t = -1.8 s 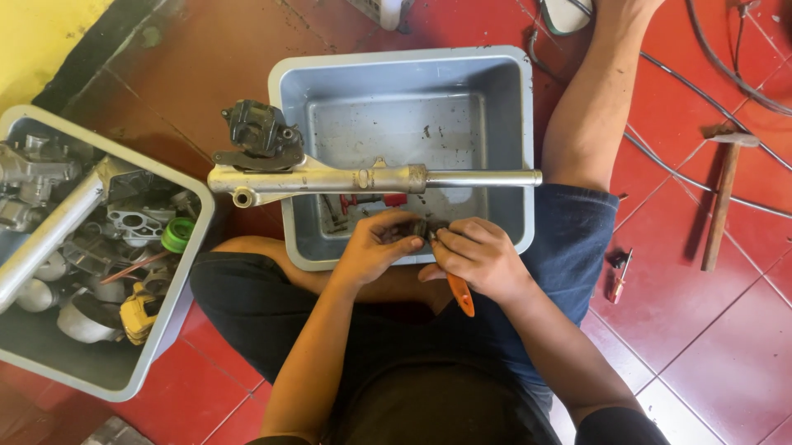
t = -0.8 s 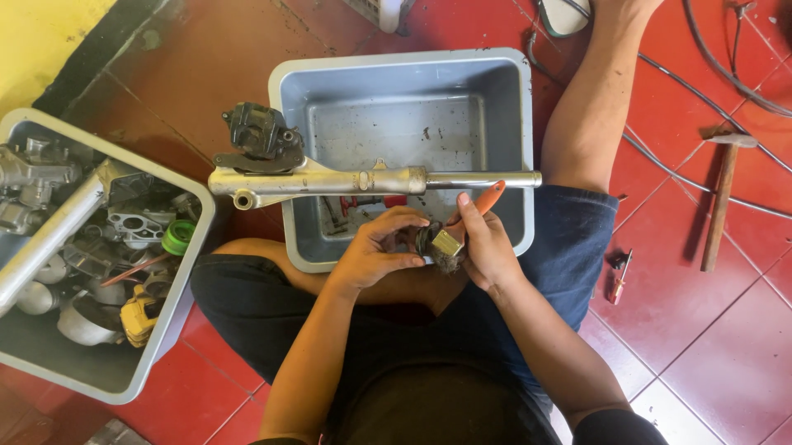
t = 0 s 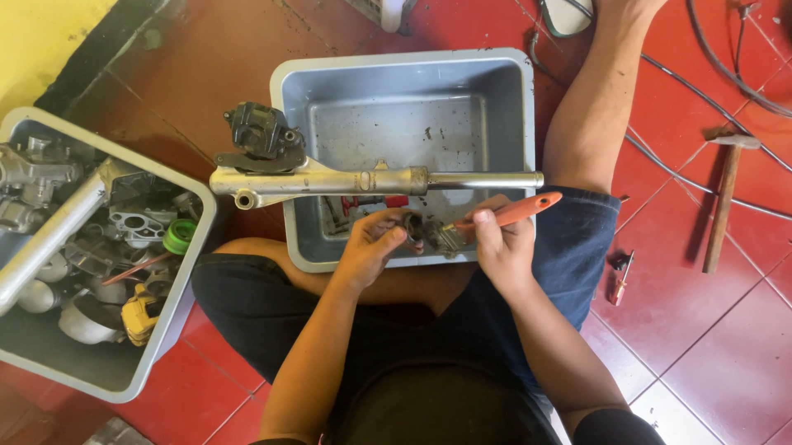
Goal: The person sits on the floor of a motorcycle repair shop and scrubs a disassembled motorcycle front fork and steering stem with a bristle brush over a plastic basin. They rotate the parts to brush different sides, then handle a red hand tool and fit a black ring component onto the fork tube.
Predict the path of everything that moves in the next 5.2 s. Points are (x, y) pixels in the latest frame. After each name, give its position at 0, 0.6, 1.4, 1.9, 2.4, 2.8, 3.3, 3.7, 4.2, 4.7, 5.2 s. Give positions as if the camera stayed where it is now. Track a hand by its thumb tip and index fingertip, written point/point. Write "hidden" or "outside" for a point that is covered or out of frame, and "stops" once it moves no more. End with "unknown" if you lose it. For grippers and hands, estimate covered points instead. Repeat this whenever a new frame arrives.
orange-handled bristle brush: (486, 221) (474, 235) (463, 226) (488, 207) (489, 223) (489, 221) (492, 232) (471, 242) (479, 240) (470, 252) (486, 228)
left hand: (403, 228)/(412, 215) (410, 235)/(401, 216) (425, 246)/(424, 210) (429, 251)/(427, 214) (431, 247)/(412, 216) (428, 244)/(411, 210) (424, 238)/(410, 209) (414, 225)/(413, 207) (393, 215)/(403, 210) (394, 221)/(405, 209) (425, 242)/(428, 214)
right hand: (479, 207)/(468, 220) (445, 240)/(458, 236) (438, 224)/(456, 237) (490, 181)/(469, 211) (473, 215)/(466, 227) (477, 214)/(470, 230) (474, 221)/(467, 227) (446, 237)/(451, 232) (450, 239)/(453, 225) (439, 255)/(445, 236) (467, 219)/(468, 216)

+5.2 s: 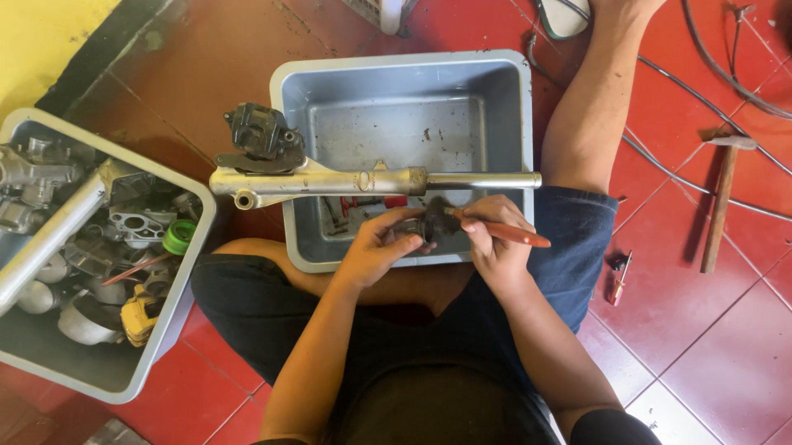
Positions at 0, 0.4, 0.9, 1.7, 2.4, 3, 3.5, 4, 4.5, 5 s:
orange-handled bristle brush: (484, 227) (489, 221) (479, 230) (480, 228) (470, 239) (472, 241) (470, 241) (474, 233) (502, 216) (488, 215)
black ring seal: (417, 230) (419, 223) (419, 228) (409, 216) (414, 237) (415, 239) (414, 241) (414, 231) (403, 231) (416, 237)
left hand: (423, 241)/(426, 213) (423, 243)/(413, 205) (427, 248)/(413, 215) (412, 232)/(403, 203) (395, 239)/(406, 221) (390, 227)/(414, 232) (389, 229)/(412, 234) (414, 253)/(399, 213) (413, 258)/(389, 214) (419, 261)/(403, 212)
right hand: (464, 219)/(466, 215) (475, 211)/(467, 220) (462, 216)/(460, 230) (466, 220)/(462, 232) (419, 259)/(425, 219) (417, 260)/(428, 222) (419, 264)/(427, 225) (430, 237)/(437, 215) (536, 190)/(481, 209) (501, 203)/(471, 210)

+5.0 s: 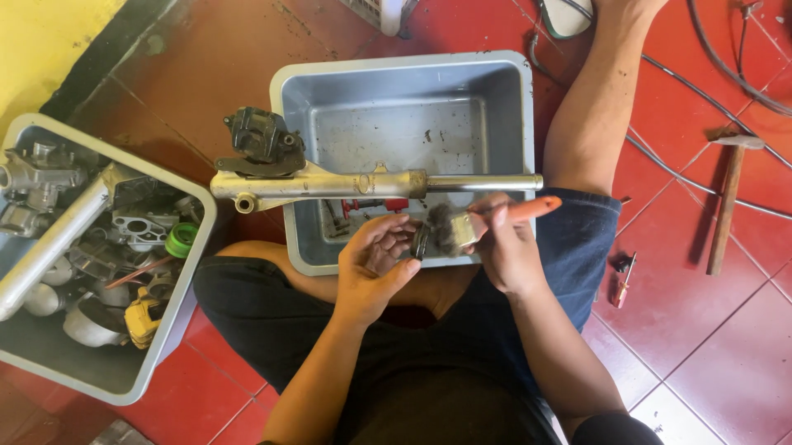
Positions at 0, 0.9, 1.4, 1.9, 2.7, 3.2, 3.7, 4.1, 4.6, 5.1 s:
orange-handled bristle brush: (493, 219) (493, 242) (482, 251) (479, 231) (481, 255) (492, 247) (474, 242) (476, 270) (462, 245) (468, 265)
black ring seal: (420, 241) (427, 256) (422, 251) (430, 260) (422, 268) (426, 254) (432, 276) (424, 258) (418, 271) (414, 254)
left hand: (423, 265)/(407, 216) (432, 274)/(429, 244) (429, 268)/(416, 233) (438, 281)/(429, 246) (433, 291)/(428, 248) (438, 307)/(427, 219) (435, 298)/(440, 255) (431, 281)/(427, 238) (426, 287)/(431, 255) (419, 276)/(415, 240)
right hand: (506, 207)/(475, 213) (462, 250)/(473, 243) (447, 259)/(456, 256) (455, 231)/(460, 232) (451, 264)/(464, 267) (465, 250)/(470, 247) (463, 228)/(463, 243) (440, 275)/(452, 268) (454, 227)/(450, 242) (435, 269)/(444, 264)

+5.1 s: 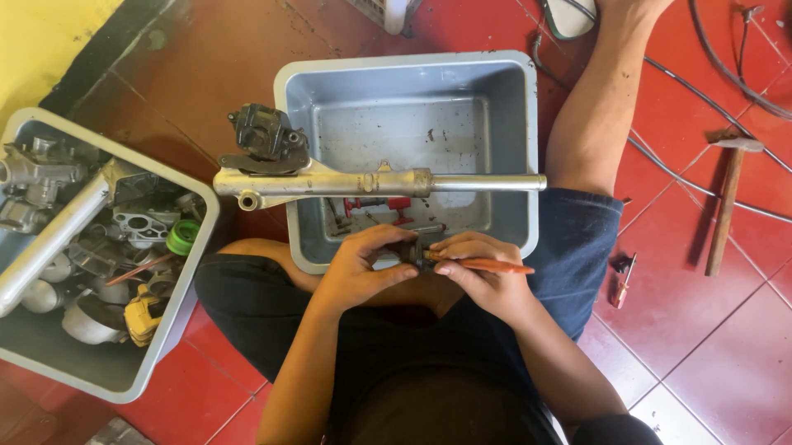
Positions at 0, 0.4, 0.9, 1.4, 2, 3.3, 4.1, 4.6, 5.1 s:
orange-handled bristle brush: (469, 263) (459, 237) (476, 226) (477, 193) (528, 196) (593, 328) (578, 321) (531, 282) (491, 299)
black ring seal: (415, 252) (420, 254) (405, 236) (409, 219) stops
silver fork leg with black brake caliper: (375, 183) (375, 183) (375, 183) (375, 183) (375, 183) (399, 307) (391, 305) (406, 284) (411, 266)
left hand: (420, 274)/(416, 238) (426, 279)/(417, 224) (410, 253)/(407, 217) (411, 231)/(409, 209) (401, 199)/(389, 161) (415, 359)/(423, 322) (430, 313)/(423, 312) (436, 296)/(432, 286) (439, 286)/(434, 281)
right hand: (436, 268)/(445, 262) (458, 216)/(448, 231) (480, 206)/(467, 220) (453, 192)/(466, 187) (515, 181)/(507, 200) (548, 327)/(564, 312) (595, 332)/(560, 308) (486, 284)/(513, 276) (433, 303)/(463, 284)

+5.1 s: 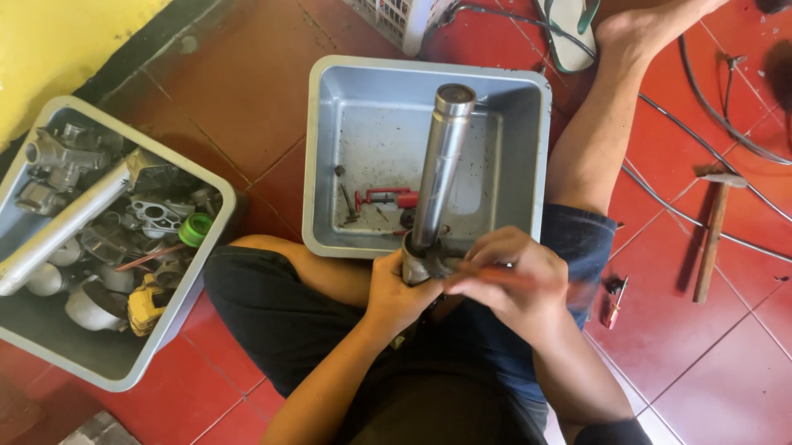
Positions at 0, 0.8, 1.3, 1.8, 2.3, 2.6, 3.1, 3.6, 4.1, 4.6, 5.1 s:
orange-handled bristle brush: (501, 277) (505, 241) (472, 216) (551, 177) (536, 185) (520, 210) (512, 206) (491, 159) (494, 172) (496, 171) (488, 178)
silver fork leg with black brake caliper: (422, 255) (409, 241) (406, 265) (427, 243) (408, 146) (408, 143) (400, 168) (392, 179) (403, 177) stops
left hand: (447, 275)/(443, 270) (452, 250)/(432, 244) (440, 276)/(433, 273) (460, 277)/(449, 269) (428, 166)/(413, 149) (413, 132)/(418, 135) (411, 145)/(417, 153) (416, 194)/(415, 169) (409, 159)/(419, 171) (412, 159)/(422, 170) (405, 162)/(419, 176)
right hand: (446, 280)/(475, 264) (454, 248)/(468, 230) (440, 219)/(456, 226) (499, 193)/(503, 194) (505, 186)/(504, 197) (491, 219)/(496, 226) (483, 209)/(490, 206) (469, 161)/(487, 161) (468, 180)/(485, 196) (478, 168)/(487, 173) (464, 174)/(475, 175)

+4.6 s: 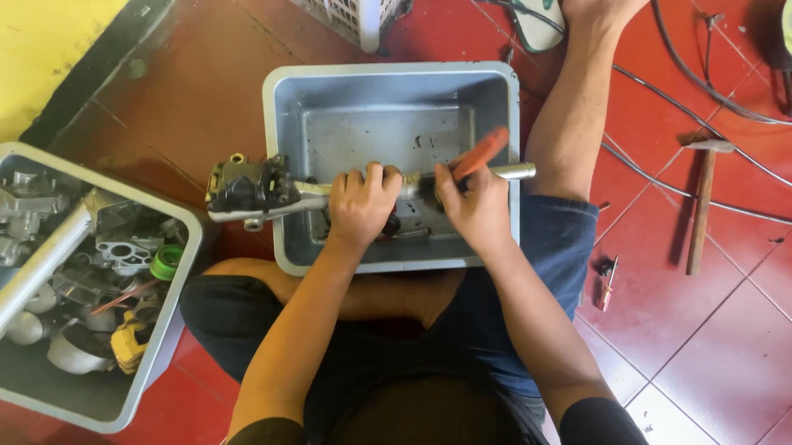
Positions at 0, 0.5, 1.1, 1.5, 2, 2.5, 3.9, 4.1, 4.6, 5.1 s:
orange-handled bristle brush: (459, 169) (453, 177) (500, 156) (436, 186) (485, 182) (529, 162) (440, 180) (432, 179) (405, 177) (431, 159)
silver fork leg with black brake caliper: (366, 189) (368, 186) (363, 184) (359, 182) (363, 173) (365, 168) (365, 192) (362, 194) (353, 196) (353, 196)
left hand: (371, 165)/(384, 175) (366, 168)/(382, 181) (387, 184)/(382, 175) (372, 193)/(371, 188) (374, 184)/(371, 177) (376, 191)/(373, 181) (377, 169)/(360, 188) (366, 169)/(360, 194) (324, 162)/(352, 167) (325, 162)/(351, 166)
right hand: (440, 168)/(450, 172) (428, 175)/(440, 175) (477, 149)/(495, 155) (416, 186)/(432, 193) (471, 170)/(465, 160) (508, 141)/(521, 147) (420, 179)/(430, 179) (402, 181)/(415, 181) (382, 174)/(392, 178) (405, 157)/(418, 156)

